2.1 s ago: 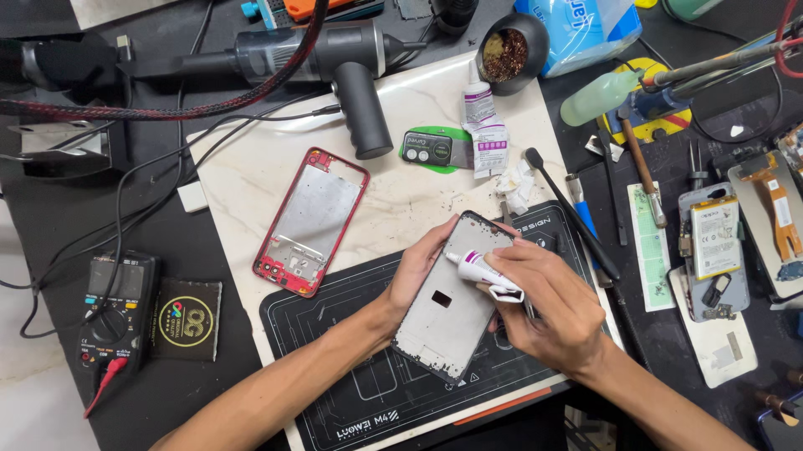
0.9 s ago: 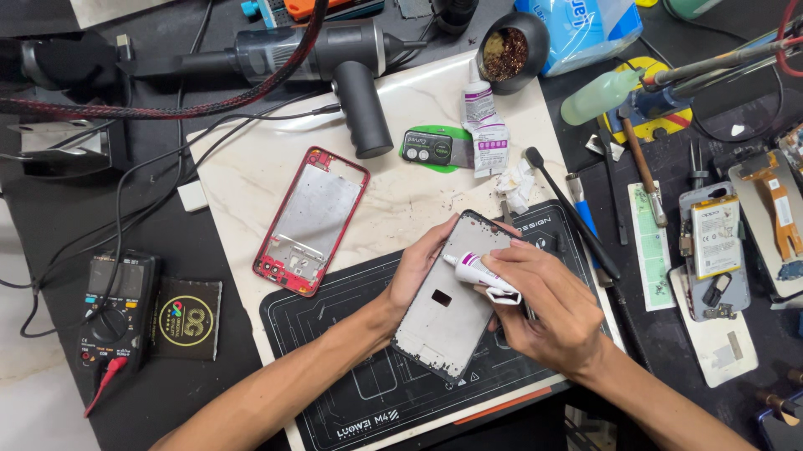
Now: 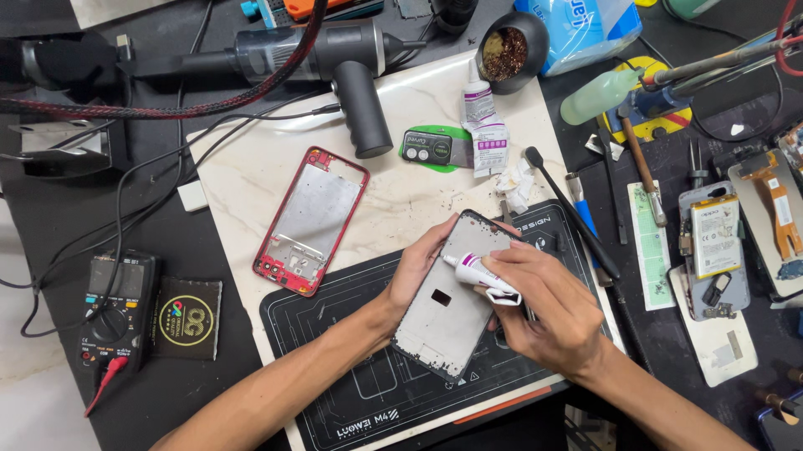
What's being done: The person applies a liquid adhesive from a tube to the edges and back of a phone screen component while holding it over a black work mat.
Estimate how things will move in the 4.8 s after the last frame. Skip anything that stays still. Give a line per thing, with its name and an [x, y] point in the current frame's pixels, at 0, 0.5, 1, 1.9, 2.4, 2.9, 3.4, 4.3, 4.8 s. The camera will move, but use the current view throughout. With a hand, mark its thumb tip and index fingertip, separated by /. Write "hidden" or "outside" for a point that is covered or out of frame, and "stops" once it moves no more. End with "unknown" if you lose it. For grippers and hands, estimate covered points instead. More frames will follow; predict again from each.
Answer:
white and purple glue tube: [484, 276] [482, 278] [478, 284] [482, 279] [480, 283] [478, 284] [477, 286] [474, 293] [472, 292]
right hand: [489, 286]/[493, 260] [489, 289]/[490, 262] [483, 296]/[483, 267] [482, 291]/[487, 261] [483, 295]/[486, 264] [481, 297]/[484, 267] [482, 296]/[484, 267] [475, 300]/[479, 273] [475, 303]/[477, 272]

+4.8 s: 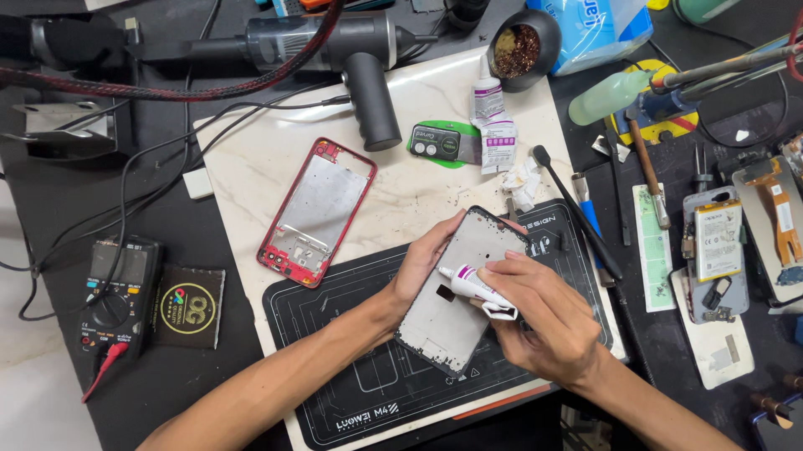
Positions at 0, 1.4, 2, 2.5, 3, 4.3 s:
white and purple glue tube: [479, 288] [477, 293] [475, 299] [474, 302] [472, 303] [470, 310]
left hand: [463, 213]/[517, 231] [464, 208]/[509, 234] [460, 213]/[504, 238] [460, 213]/[501, 235] stops
right hand: [481, 299]/[486, 268] [480, 304]/[483, 276] [475, 310]/[480, 281] [473, 310]/[477, 283] [474, 312]/[476, 284] [471, 319]/[473, 289]

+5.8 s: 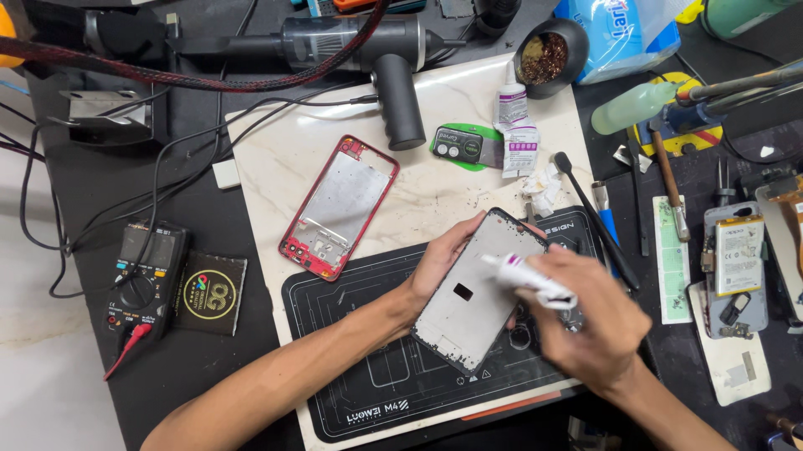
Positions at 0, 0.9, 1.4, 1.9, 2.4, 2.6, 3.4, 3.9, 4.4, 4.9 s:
phone screen panel with grey metal back: [479, 291] [510, 278] [482, 271] [456, 276] stops
white and purple glue tube: [531, 278] [599, 266] [723, 220] [509, 275] [445, 281] stops
left hand: [478, 218]/[537, 241] [469, 204]/[526, 189] [409, 206]/[471, 185] [401, 229]/[459, 214] [402, 235]/[459, 220] stops
right hand: [525, 282]/[537, 262] [627, 277]/[587, 263] [745, 246]/[713, 226] [508, 293]/[507, 255] [447, 291]/[448, 261] stops

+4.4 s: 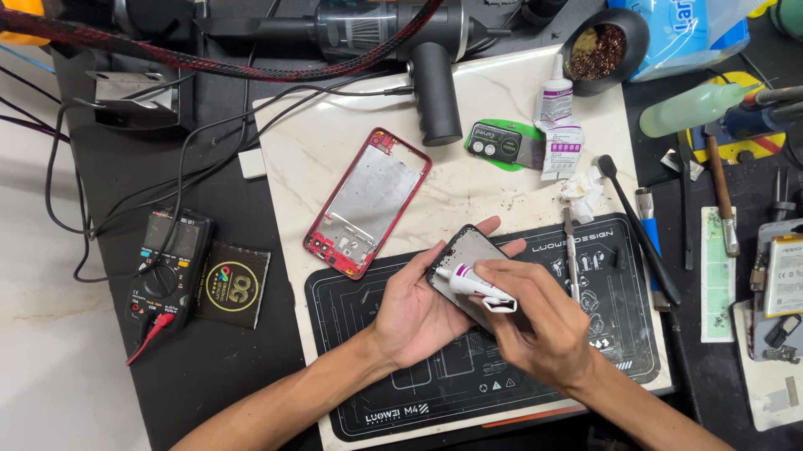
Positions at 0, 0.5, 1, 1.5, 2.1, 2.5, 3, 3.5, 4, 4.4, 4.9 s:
white and purple glue tube: [477, 284] [477, 283] [477, 282] [477, 281] [481, 277] [484, 276] [482, 277] [482, 277] [487, 275] stops
right hand: [482, 295]/[485, 269] [482, 294]/[485, 268] [485, 293]/[487, 264] [484, 292]/[489, 264] [488, 289]/[492, 263] [485, 286]/[494, 264] [484, 289]/[491, 261] [483, 288]/[493, 262] [485, 286]/[496, 262] [487, 283]/[498, 262] [490, 280]/[499, 260]

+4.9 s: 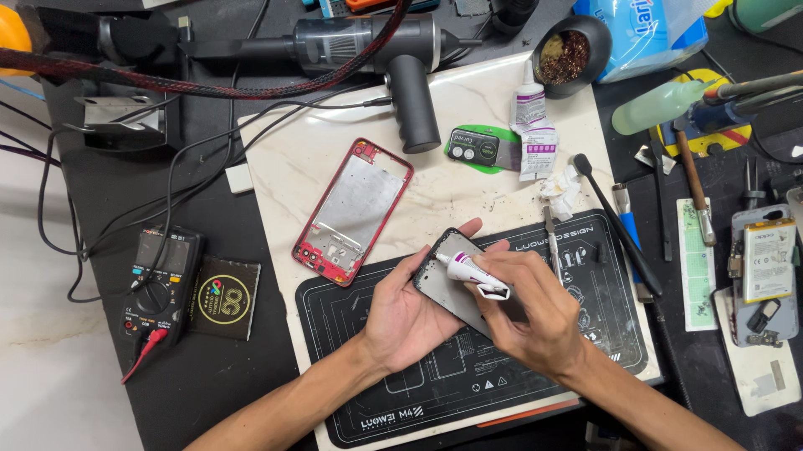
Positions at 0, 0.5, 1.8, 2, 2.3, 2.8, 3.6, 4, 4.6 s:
phone screen panel with grey metal back: [471, 286] [472, 286] [475, 293] [476, 293] [476, 294] [476, 294] [475, 293] [484, 291] [535, 265]
white and purple glue tube: [474, 273] [475, 270] [483, 270] [483, 270] [487, 267] [482, 269] [477, 276] [547, 239] [678, 286]
right hand: [475, 281]/[482, 262] [475, 278]/[486, 259] [479, 281]/[490, 255] [478, 279]/[491, 255] [481, 278]/[494, 255] [478, 279]/[490, 254] [478, 287]/[485, 261] [541, 253]/[541, 230] [704, 291]/[646, 262]

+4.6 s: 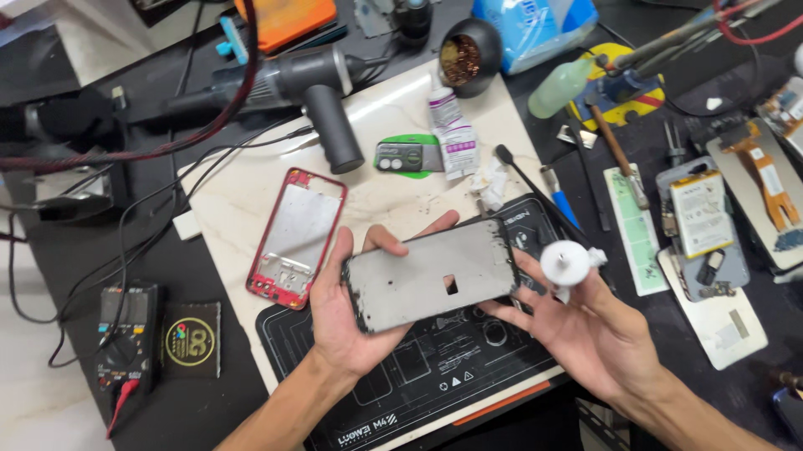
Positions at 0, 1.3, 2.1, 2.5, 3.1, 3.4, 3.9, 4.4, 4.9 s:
phone screen panel with grey metal back: [430, 274] [469, 285] stops
white and purple glue tube: [568, 264] [440, 312] [436, 307] stops
left hand: [344, 224]/[393, 239] [433, 250]/[469, 288] [429, 251]/[475, 243] [431, 251]/[476, 245] [433, 253]/[470, 277] [431, 255]/[477, 246] [430, 255]/[473, 278] [429, 253]/[475, 259] [432, 253]/[475, 284]
right hand: [589, 265]/[540, 247] [465, 317]/[435, 291] [461, 314]/[430, 284] stops

